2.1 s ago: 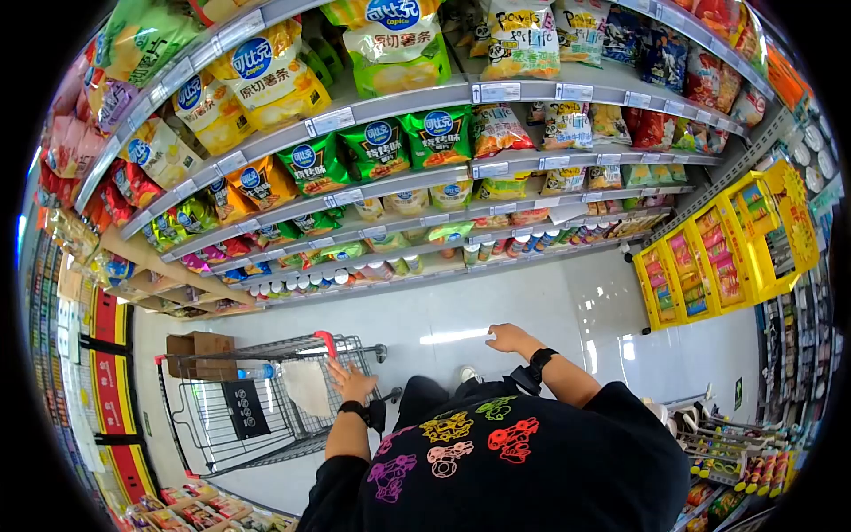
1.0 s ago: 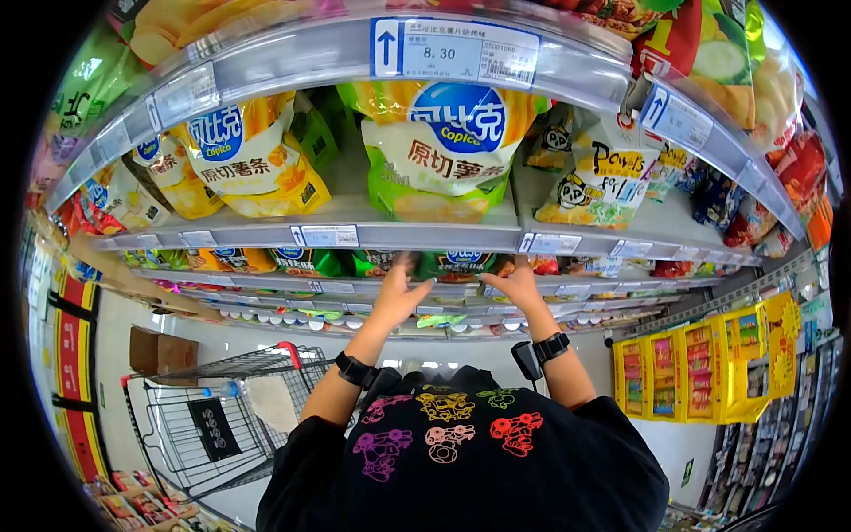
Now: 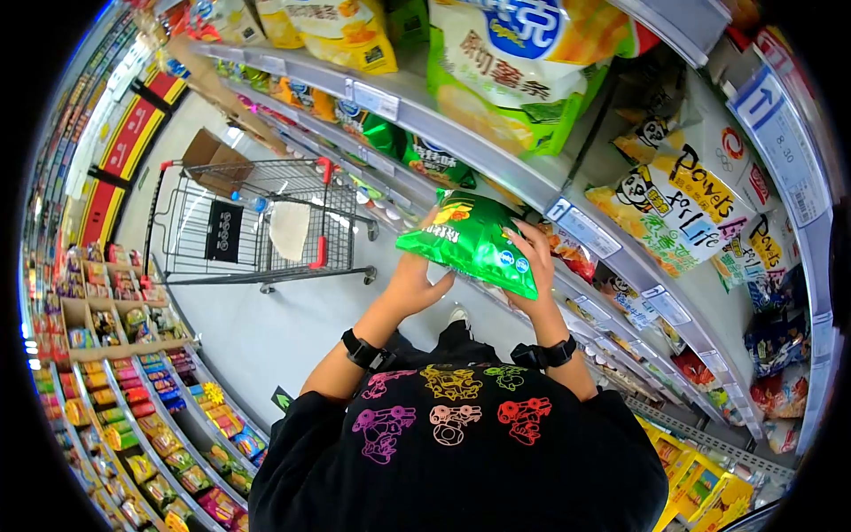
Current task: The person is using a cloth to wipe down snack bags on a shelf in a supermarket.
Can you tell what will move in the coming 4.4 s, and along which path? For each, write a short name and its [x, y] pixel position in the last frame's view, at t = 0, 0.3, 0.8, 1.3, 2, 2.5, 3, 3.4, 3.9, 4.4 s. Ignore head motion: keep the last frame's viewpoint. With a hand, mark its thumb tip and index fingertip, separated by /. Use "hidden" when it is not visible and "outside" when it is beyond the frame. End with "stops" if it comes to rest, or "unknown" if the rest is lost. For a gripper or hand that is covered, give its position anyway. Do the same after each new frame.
green barbecue chip bag: [471, 242] [412, 259] [283, 287] [257, 273] [226, 229] [231, 235] [234, 222] [242, 200] [209, 183] [186, 178]
white cloth: [289, 229] [289, 229] [289, 229] [289, 229] [289, 229] [313, 243] [297, 228] [272, 200] [260, 186] [254, 189]
left hand: [451, 270]/[452, 233] [384, 295]/[378, 257] [254, 329]/[226, 294] [231, 297]/[230, 277] [211, 236]/[215, 233] [220, 237]/[222, 235] [221, 228]/[221, 225] [225, 226]/[225, 215] [185, 229]/[185, 206] [159, 225]/[162, 197]
right hand: [495, 266]/[508, 232] [414, 286]/[418, 249] [268, 303]/[271, 272] [233, 266]/[243, 249] [269, 206]/[273, 212] [292, 233]/[296, 239] [276, 204]/[272, 212] [189, 237]/[189, 225] [166, 250]/[149, 238] [154, 250]/[133, 246]

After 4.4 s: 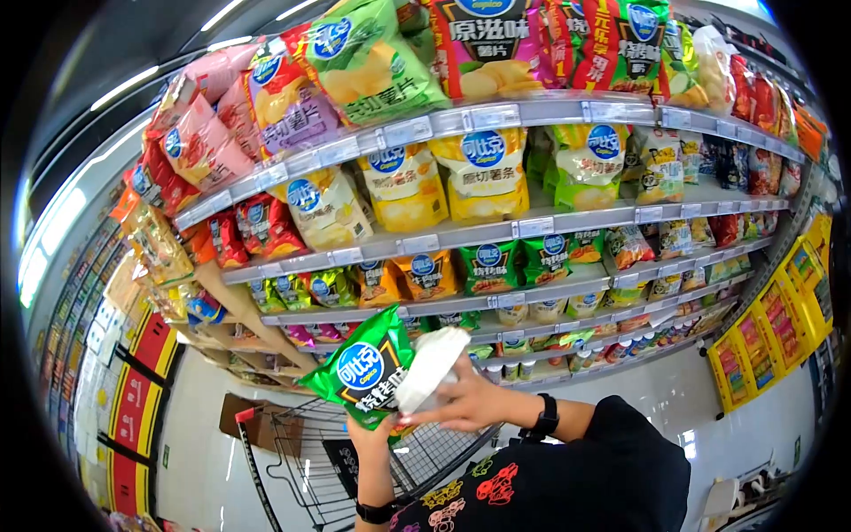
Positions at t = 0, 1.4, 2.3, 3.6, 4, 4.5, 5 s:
green barbecue chip bag: [368, 375] [403, 353] [393, 346] [382, 345] [395, 356] [389, 365] [393, 394]
white cloth: [431, 368] [430, 424] [417, 417] [406, 419] [388, 417] [359, 388] [353, 385]
left hand: [394, 414]/[368, 392] outside [244, 397]/[279, 411] [352, 390]/[379, 376] [361, 395]/[382, 383] [341, 396]/[358, 381] [358, 398]/[384, 385]
right hand: [439, 419]/[415, 421] [442, 359]/[418, 361] [434, 353]/[408, 354] [421, 362]/[399, 348] [413, 372]/[400, 358] [411, 378]/[399, 370] [409, 401]/[393, 383]

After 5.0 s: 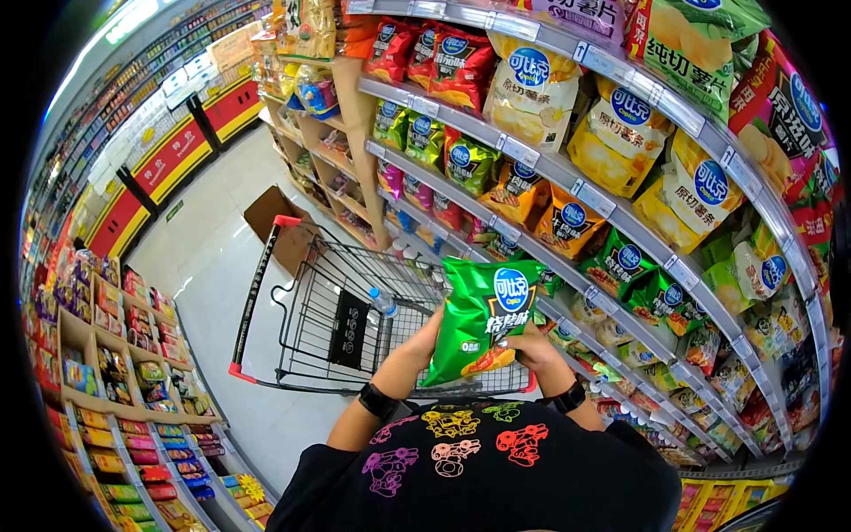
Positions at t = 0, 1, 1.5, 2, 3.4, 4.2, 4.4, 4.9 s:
green barbecue chip bag: [484, 319] [495, 287] [488, 302] [493, 302] [435, 285] [425, 334] [417, 343] [435, 349]
white cloth: [450, 280] [441, 265] [466, 363] hidden [500, 296] [455, 361] [446, 373] [428, 397]
left hand: [448, 298]/[476, 301] [467, 318]/[464, 285] [465, 337]/[464, 293] [465, 314]/[470, 298] [436, 319]/[418, 280] [404, 356]/[410, 331] [396, 359]/[401, 338] [410, 356]/[408, 354]
right hand: [500, 341]/[491, 308] [505, 313]/[512, 293] [502, 328]/[510, 300] [512, 322]/[503, 309] [499, 328]/[495, 311] [438, 351]/[435, 346] [429, 357]/[427, 356] [441, 352]/[436, 356]

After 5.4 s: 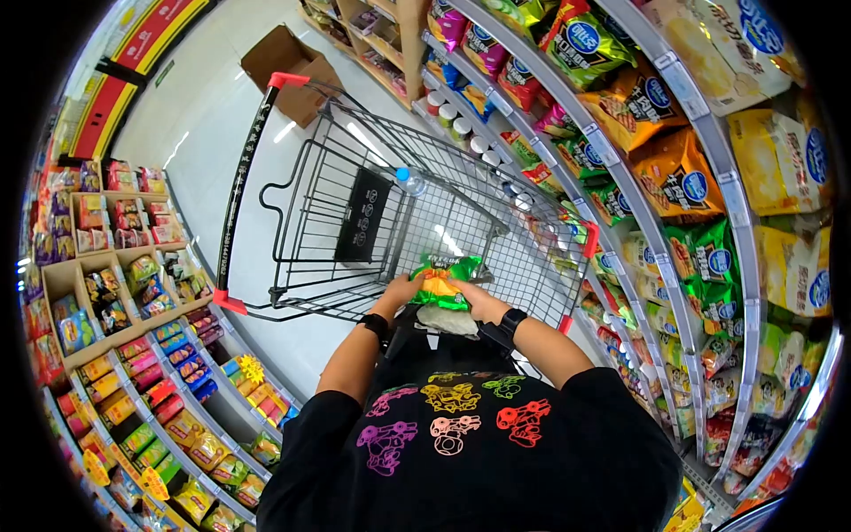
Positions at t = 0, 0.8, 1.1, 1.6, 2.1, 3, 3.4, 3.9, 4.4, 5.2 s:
green barbecue chip bag: [443, 281] [409, 261] stops
green barbecue chip bag: [715, 307] [715, 307] [715, 307] [715, 307] [715, 307] [715, 307] [714, 313] [709, 309] [712, 330] [714, 347]
white cloth: [445, 321] [430, 295] [446, 301] [499, 317] [641, 332] [673, 335] [699, 355] [693, 354] [695, 373] [697, 402]
left hand: [425, 275]/[407, 281] [402, 289]/[388, 278] [410, 307]/[402, 294] [443, 307]/[438, 303] [773, 440]/[752, 456] unknown
right hand: [449, 278]/[441, 283] [429, 284]/[439, 286] [452, 298]/[459, 301] [525, 302]/[525, 302] [662, 322]/[662, 317] [692, 325]/[693, 319] [720, 333]/[731, 330] [709, 333]/[722, 320] [707, 356]/[724, 344] [710, 378]/[730, 354]

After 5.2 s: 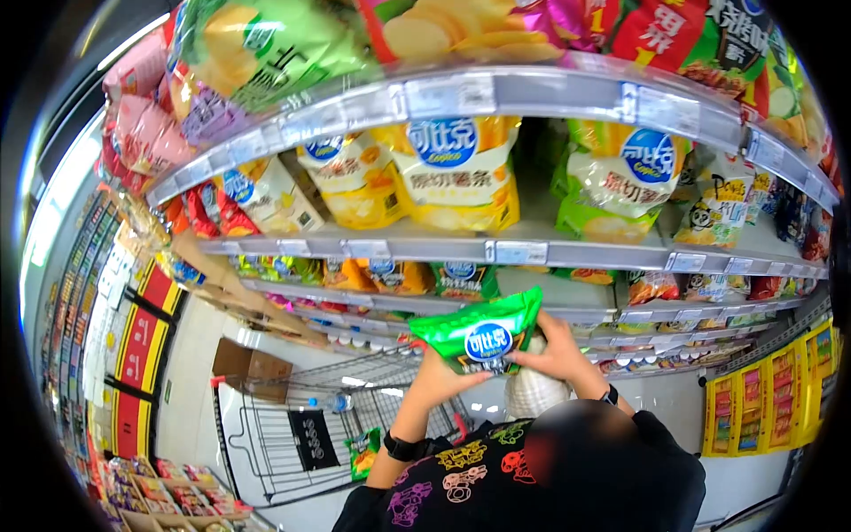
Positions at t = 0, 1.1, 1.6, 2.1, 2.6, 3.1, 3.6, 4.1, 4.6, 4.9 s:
green barbecue chip bag: [480, 334] [349, 331] [367, 349] [402, 353] [388, 349] [361, 362] [347, 396] [367, 414] [467, 444] [478, 453]
white cloth: [535, 386] [341, 337] [413, 341] [394, 330] [390, 346] [354, 378] [326, 402] [305, 419] [408, 517] [414, 518]
left hand: [490, 377]/[477, 330] [367, 355]/[343, 333] [358, 385]/[343, 347] [354, 380]/[380, 360] [346, 370]/[371, 355] [332, 382]/[330, 363] [325, 413]/[307, 395] [301, 422]/[304, 409] [423, 491]/[423, 478] [431, 506]/[422, 488]
right hand: [510, 357]/[520, 311] [370, 364]/[334, 357] [421, 333]/[397, 307] [382, 361]/[378, 328] [386, 372]/[379, 338] [356, 372]/[357, 348] [327, 425]/[333, 390] [354, 446]/[361, 410] [465, 489]/[478, 455] [468, 497]/[478, 471]

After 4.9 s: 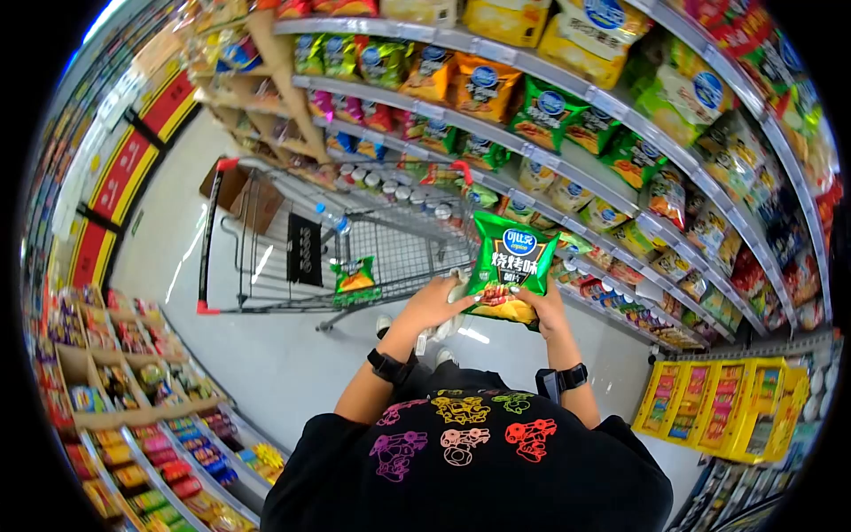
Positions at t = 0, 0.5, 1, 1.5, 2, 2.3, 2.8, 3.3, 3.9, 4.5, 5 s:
green barbecue chip bag: [512, 270] [404, 250] [359, 268] [363, 281] [346, 274] [340, 262] [353, 248] stops
white cloth: [441, 319] [343, 316] [311, 298] [328, 302] [320, 290] [320, 299] [317, 287] [456, 295] [610, 328] [626, 241] [664, 206]
left hand: [471, 300]/[459, 284] [360, 278]/[351, 266] [319, 279]/[317, 277] [331, 289]/[331, 287] [319, 277]/[317, 273] [321, 290]/[318, 285] [322, 274]/[322, 272] [458, 283]/[458, 275] [584, 320]/[592, 301] [628, 223]/[631, 229] [630, 163]/[624, 149]
right hand: [518, 292]/[528, 269] [392, 252]/[396, 245] [339, 254]/[337, 262] [347, 258]/[350, 271] [342, 259]/[352, 255] [332, 258]/[341, 254] [334, 286]/[337, 277] [476, 301]/[483, 284] [619, 346]/[627, 335] [636, 238]/[638, 212] [667, 194]/[671, 185]

